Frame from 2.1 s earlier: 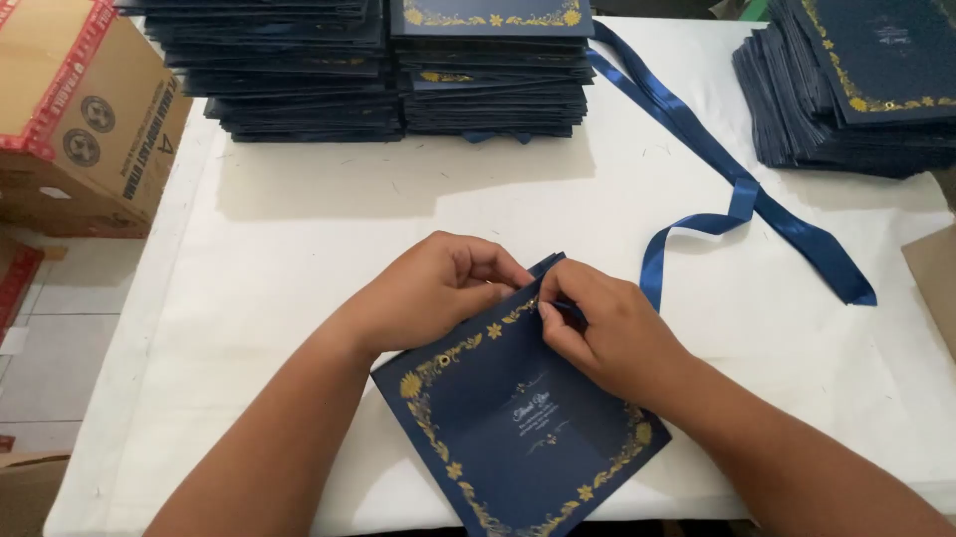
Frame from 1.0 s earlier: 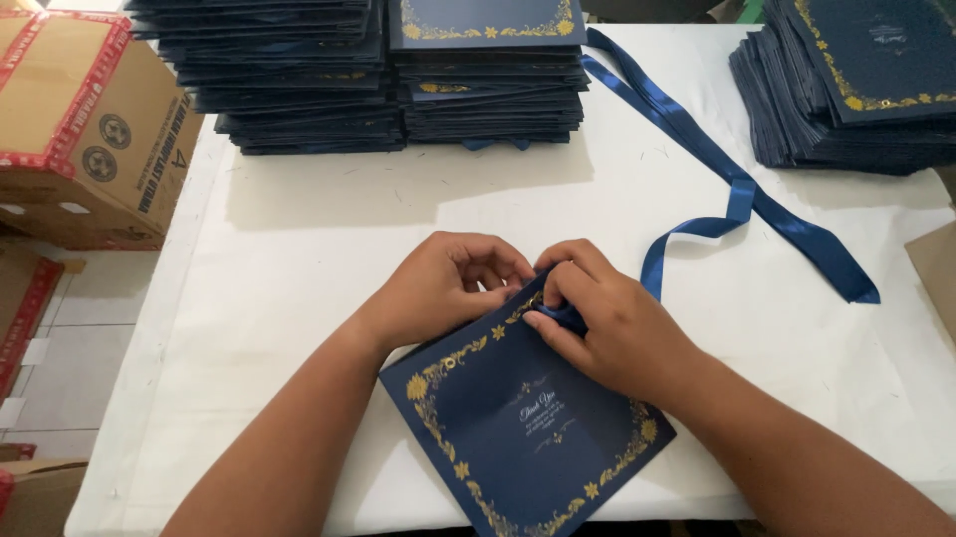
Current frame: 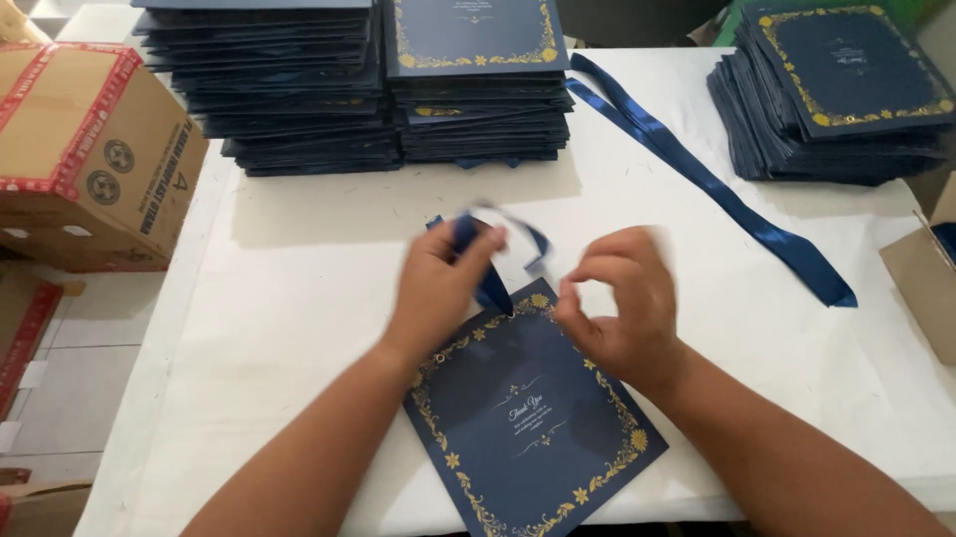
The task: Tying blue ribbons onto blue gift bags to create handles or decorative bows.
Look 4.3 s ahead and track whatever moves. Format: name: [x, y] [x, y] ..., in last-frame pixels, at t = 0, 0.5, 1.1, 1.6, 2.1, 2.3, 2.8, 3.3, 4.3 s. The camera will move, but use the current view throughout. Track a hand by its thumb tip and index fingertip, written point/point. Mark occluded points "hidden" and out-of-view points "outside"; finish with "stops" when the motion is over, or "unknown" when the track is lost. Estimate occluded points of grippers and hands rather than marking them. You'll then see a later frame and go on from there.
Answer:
navy gift bag with gold border: [530, 413] [595, 416] [615, 408] stops
blue satin ribbon: [485, 276] [448, 230] [593, 287] [540, 267] [547, 264] [544, 271] [552, 274] [551, 276] [564, 275]
left hand: [501, 232]/[501, 244] [349, 162]/[364, 157] [535, 288]/[539, 283] [507, 249]/[511, 290] [501, 260]/[503, 249] [507, 268]/[513, 260] [504, 267]/[509, 256] [499, 274]/[511, 269] [513, 265]/[513, 257]
right hand: [563, 280]/[568, 280] [570, 331]/[541, 264] [504, 298]/[493, 236] [522, 262]/[519, 241] [529, 258]/[520, 255] [518, 272]/[515, 258] [524, 266]/[519, 264] [525, 266]/[516, 264] [527, 265]/[525, 259]

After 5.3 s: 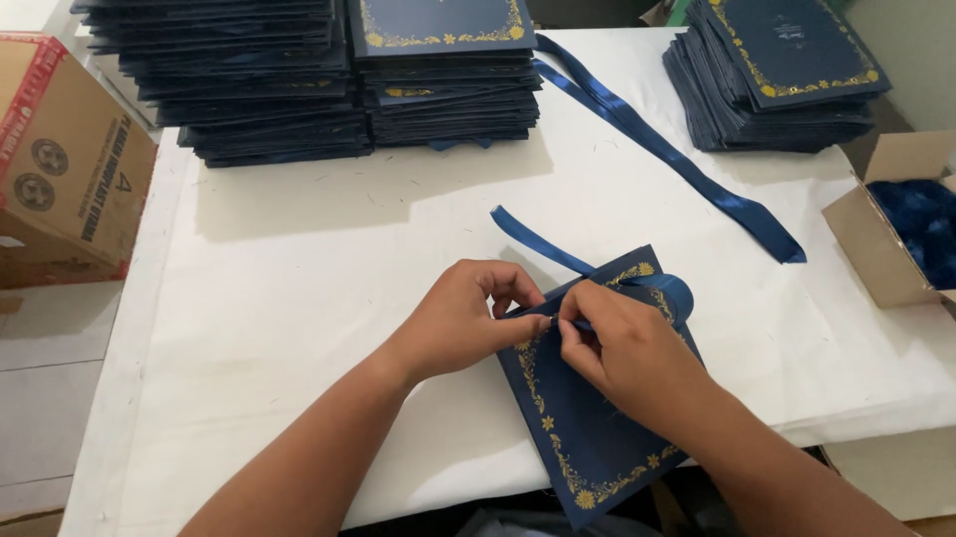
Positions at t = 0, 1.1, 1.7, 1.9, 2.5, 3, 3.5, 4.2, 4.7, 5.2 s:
navy gift bag with gold border: [600, 388] [595, 382] [597, 382] [598, 380] [585, 392] [585, 394] [560, 400] [568, 384] [563, 387] [545, 398]
blue satin ribbon: [665, 291] [658, 286] [664, 286] [669, 287] [664, 314] [652, 301] [518, 311] [525, 304] [515, 317] [508, 308]
left hand: [543, 322]/[541, 312] [533, 311]/[536, 307] [534, 312]/[536, 305] [524, 297]/[542, 304] [523, 334]/[528, 336] [498, 310]/[517, 278] [400, 199]/[404, 198] [499, 302]/[501, 285] [447, 276]/[431, 281] [449, 248]/[428, 250]
right hand: [558, 323]/[570, 328] [555, 314]/[557, 313] [550, 321]/[555, 321] [548, 317]/[558, 323] [534, 352]/[557, 358] [506, 387]/[531, 337] [570, 218]/[548, 205] [543, 273]/[552, 290] [524, 245]/[540, 258] [518, 216]/[532, 230]

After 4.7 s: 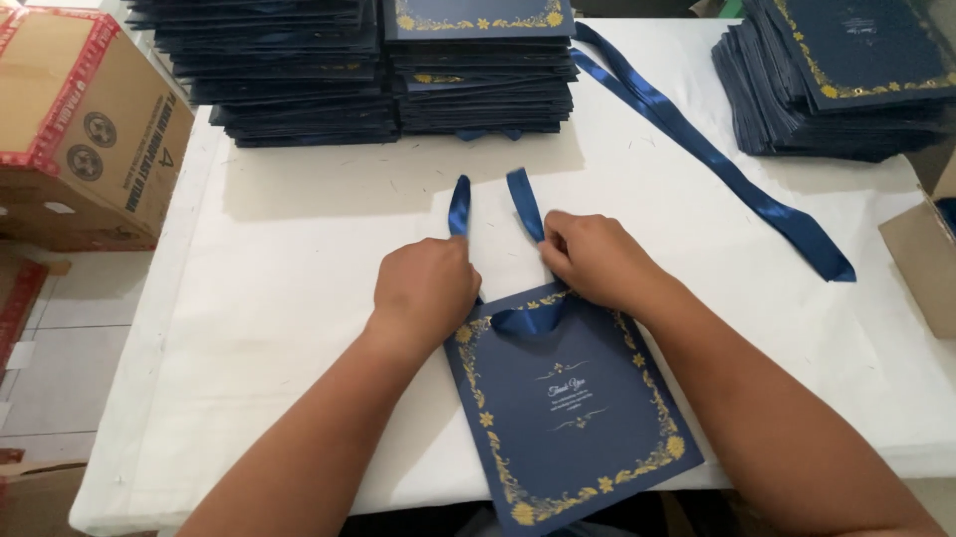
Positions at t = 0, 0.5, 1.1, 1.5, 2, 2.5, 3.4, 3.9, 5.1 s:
navy gift bag with gold border: [571, 395] [550, 406] [539, 406] [537, 399] [538, 390] [538, 390] [538, 390] [538, 390] [511, 287]
blue satin ribbon: [527, 318] [520, 308] [516, 306] [516, 301] [523, 293] [523, 292] [523, 293] [525, 292] [491, 176]
left hand: [460, 271]/[444, 275] [464, 243]/[443, 243] [463, 209]/[454, 210] [476, 193]/[466, 202] [456, 161]/[458, 144] [511, 172]/[514, 179] [491, 169]/[500, 155] [497, 187]/[502, 167] [442, 125]/[465, 132]
right hand: [542, 245]/[558, 259] [538, 214]/[552, 229] [509, 182]/[532, 207] [526, 178]/[541, 193] [523, 175]/[522, 157] [516, 174]/[513, 178] [503, 180]/[503, 186] [497, 195]/[506, 194] [527, 178]/[516, 187]

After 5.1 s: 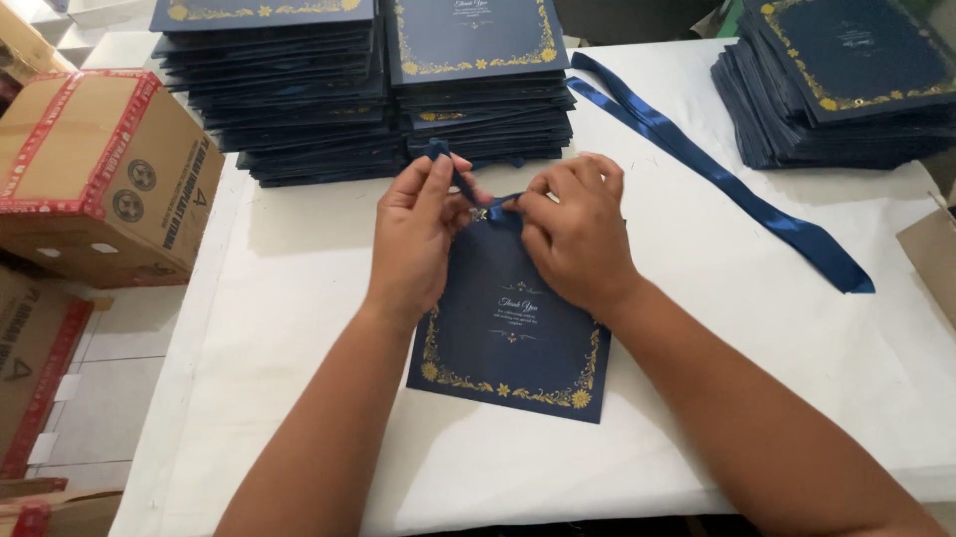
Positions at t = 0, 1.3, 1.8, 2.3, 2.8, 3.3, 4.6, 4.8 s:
navy gift bag with gold border: [515, 310] [479, 339] [480, 341] [485, 339] [495, 342] [494, 341] [495, 369] [494, 371]
blue satin ribbon: [493, 206] [492, 240] [498, 238] [505, 239] [509, 240] [512, 235] [512, 265] [511, 268]
left hand: [445, 162]/[467, 167] [491, 209]/[404, 95] [494, 213]/[456, 108] [502, 211]/[454, 102] [490, 191]/[432, 117] [516, 213]/[520, 201] [497, 197]/[501, 197] [500, 201]/[501, 201]
right hand: [528, 206]/[519, 214] [503, 228]/[507, 229] [516, 218]/[505, 222] [512, 211]/[509, 230] [529, 203]/[524, 198] [524, 206]/[521, 202] [514, 211]/[506, 210] [516, 213]/[508, 227]

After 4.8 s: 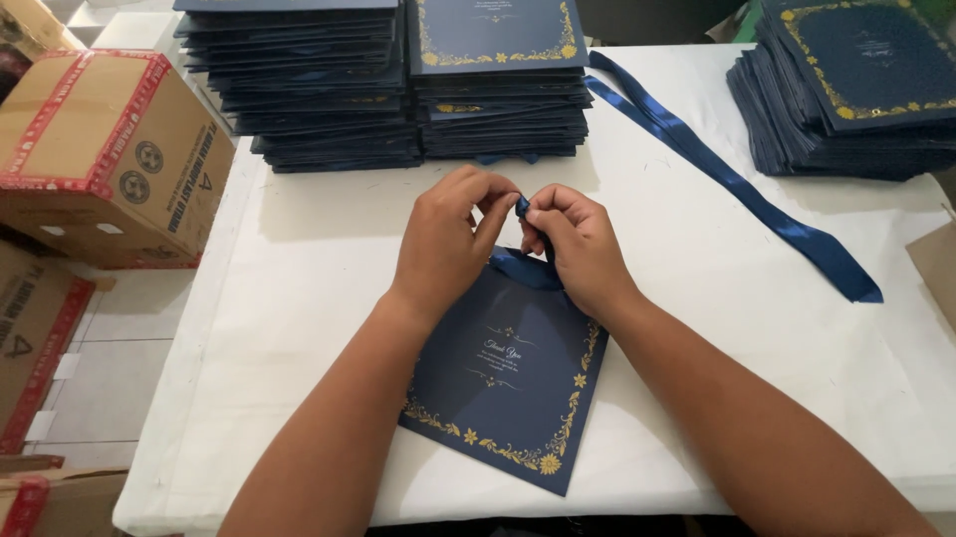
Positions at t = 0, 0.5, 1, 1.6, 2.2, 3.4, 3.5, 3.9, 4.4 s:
navy gift bag with gold border: [502, 364] [498, 356] [493, 349] [492, 353] [491, 352] [566, 355] [609, 336] [575, 400] [615, 402]
blue satin ribbon: [523, 263] [526, 256] [524, 253] [523, 256] [524, 256] [630, 220] [674, 246] [647, 430] [639, 443]
left hand: [515, 194]/[516, 195] [512, 207]/[507, 138] [530, 222]/[540, 222] [528, 229]/[534, 224] [533, 234]/[539, 230] [485, 295]/[494, 278] [493, 336]/[500, 341] [540, 494]/[521, 481] [543, 499]/[523, 486]
right hand: [529, 208]/[521, 222] [527, 194]/[521, 195] [514, 230]/[523, 196] [540, 225]/[550, 219] [554, 231]/[557, 223] [721, 87]/[732, 70] [763, 91]/[793, 35] [664, 387]/[589, 344] [744, 467]/[665, 362]

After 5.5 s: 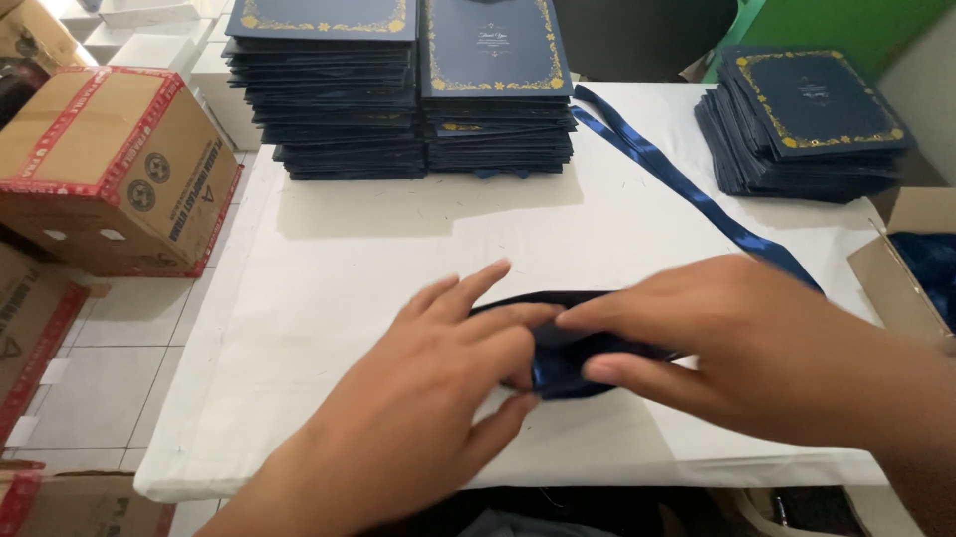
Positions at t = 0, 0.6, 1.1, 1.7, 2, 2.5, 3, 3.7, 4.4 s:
navy gift bag with gold border: [568, 346] [561, 299] [562, 327] [519, 340] [534, 352] [528, 341] stops
second blue satin ribbon: [693, 194] [693, 194] [693, 194] [705, 202] [741, 159] [612, 178] [631, 208] stops
left hand: [526, 399]/[517, 400] [511, 286]/[468, 281] [489, 298]/[484, 252] [561, 340]/[543, 272] [575, 343]/[561, 251] [509, 231]/[506, 238] [530, 255]/[522, 252] [525, 234]/[524, 214] [526, 237]/[529, 229]
right hand: [601, 377]/[566, 330] [628, 331]/[610, 313] [499, 453]/[515, 381] [724, 214]/[722, 217] [750, 165]/[742, 170] [672, 166]/[668, 160] [521, 247]/[508, 209] [539, 232]/[537, 239] [538, 235]/[537, 239]

